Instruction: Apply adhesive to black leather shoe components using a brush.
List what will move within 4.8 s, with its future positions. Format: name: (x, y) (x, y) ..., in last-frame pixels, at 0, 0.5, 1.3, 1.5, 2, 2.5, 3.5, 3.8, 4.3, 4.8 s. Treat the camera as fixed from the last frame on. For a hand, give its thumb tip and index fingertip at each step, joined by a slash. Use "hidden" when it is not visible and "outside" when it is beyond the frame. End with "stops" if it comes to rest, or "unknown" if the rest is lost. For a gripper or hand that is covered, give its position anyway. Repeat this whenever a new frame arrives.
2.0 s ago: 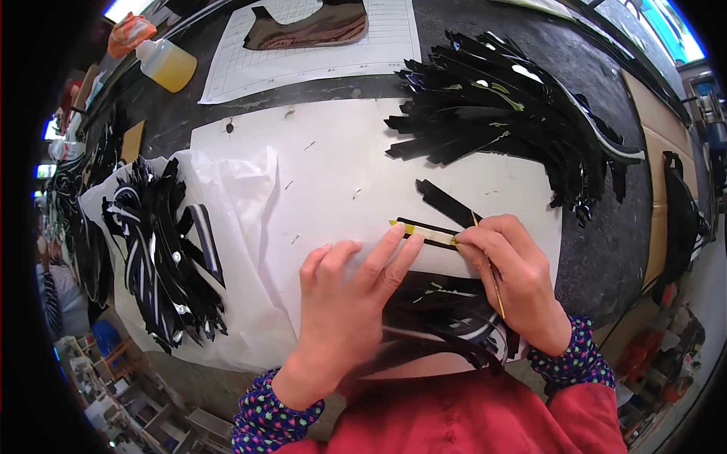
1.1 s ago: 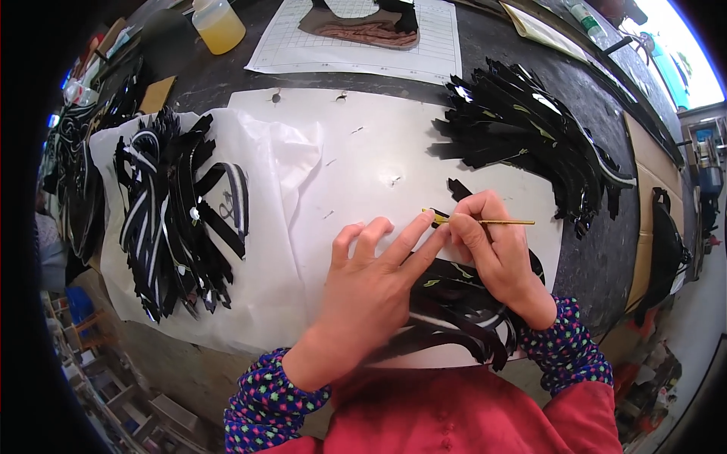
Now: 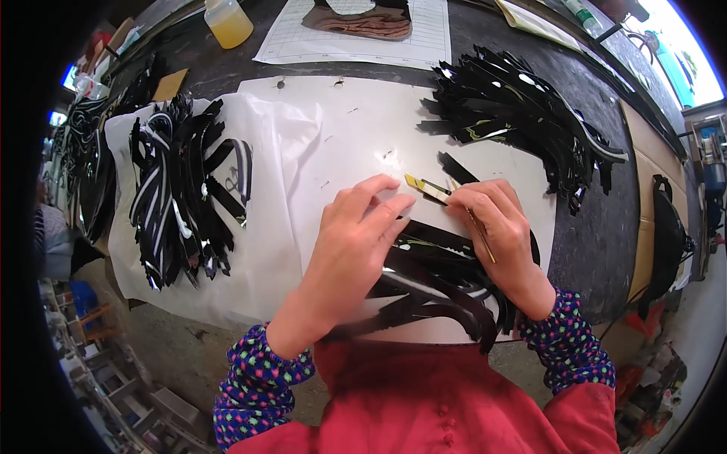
thin gold brush: (475, 224) (484, 226) (477, 251) (479, 243) (466, 245) (461, 246) (470, 256) (468, 258) (493, 233) (453, 208)
yellow-tipped template strip: (433, 191) (430, 202) (431, 224) (430, 221) (420, 221) (419, 220) (423, 223) (422, 223) (426, 223) (413, 213)
black leather strip: (437, 236) (424, 242) (428, 227) (427, 222) (423, 215) stops
left hand: (395, 229)/(411, 201) (372, 282)/(399, 247) (396, 264)/(414, 230) (390, 276)/(412, 242) (382, 266)/(409, 235) (388, 265)/(406, 230) (384, 260)/(414, 223) (384, 262)/(414, 224) (380, 260)/(411, 221) (387, 260)/(411, 221)
right hand: (460, 211)/(456, 199) (461, 206)/(459, 194) (454, 234)/(454, 225) (456, 230)/(455, 221) (448, 233)/(446, 217) (444, 236)/(441, 218) (456, 245)/(451, 231) (456, 246)/(450, 232) (455, 225)/(448, 210) (420, 207)/(416, 207)

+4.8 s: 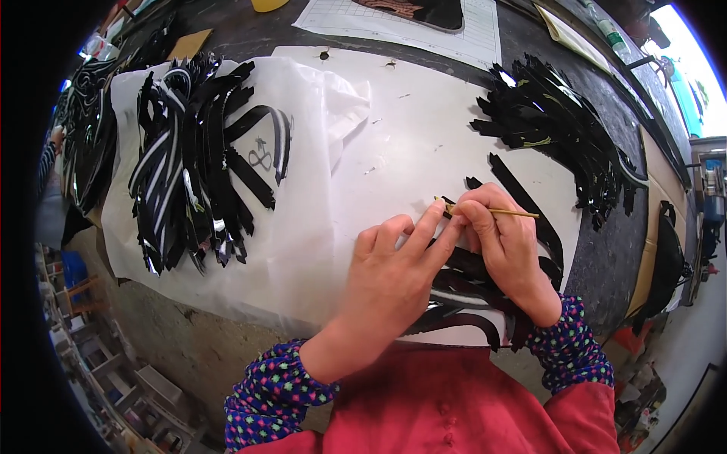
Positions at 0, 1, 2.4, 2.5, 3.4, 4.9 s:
thin gold brush: (495, 211) (491, 236) (506, 249) (508, 253) (489, 275) (490, 283)
yellow-tipped template strip: (451, 211) (464, 209) (484, 211) (483, 213) (455, 234) (457, 237)
black leather strip: (449, 203) (464, 217) (506, 197) stops
black leather strip: hidden (460, 254) (471, 235) (471, 237) (451, 229) (463, 237)
left hand: (419, 257)/(449, 219) (417, 258)/(431, 234) (411, 279)/(459, 239) (414, 282)/(458, 241) (427, 290)/(446, 256) (412, 277)/(441, 247)
right hand: (464, 206)/(457, 205) (472, 225)/(477, 207) (497, 241)/(495, 221) (500, 246)/(495, 225) (475, 271)/(470, 243) (483, 279)/(479, 255)

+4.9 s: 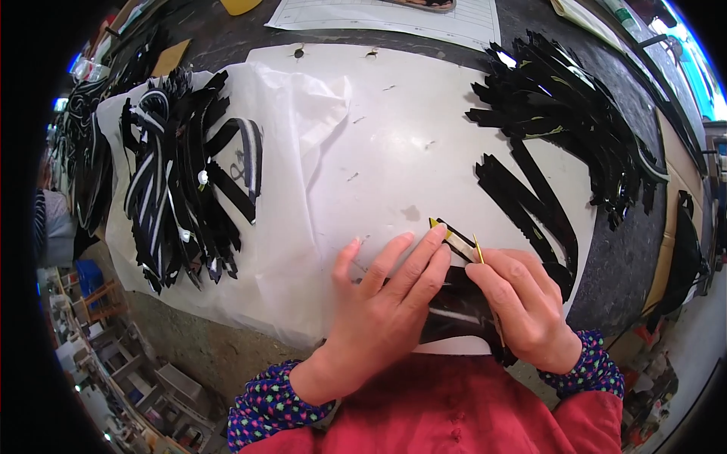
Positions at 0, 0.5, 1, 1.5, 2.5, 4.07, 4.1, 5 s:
thin gold brush: (492, 293) (493, 292) (494, 291) (494, 292) (503, 234) (523, 257) (522, 264) (508, 285)
yellow-tipped template strip: (457, 241) (458, 243) (458, 243) (458, 243) (450, 232) (464, 222) (458, 231) (452, 266)
black leather strip: (463, 239) (463, 239) (463, 239) (463, 239) (463, 239) (483, 229) stops
left hand: (410, 283)/(440, 252) (406, 283)/(442, 245) (410, 284)/(441, 245) (404, 283)/(444, 244) (406, 285)/(452, 244) (416, 310)/(435, 282) (415, 309)/(435, 282) (415, 316)/(442, 284)
right hand: (485, 287)/(480, 263) (487, 288)/(481, 264) (488, 287)/(481, 264) (487, 289)/(482, 265) (467, 234)/(453, 229) (502, 233)/(503, 227) (501, 239)/(502, 232) (486, 275)/(484, 264)

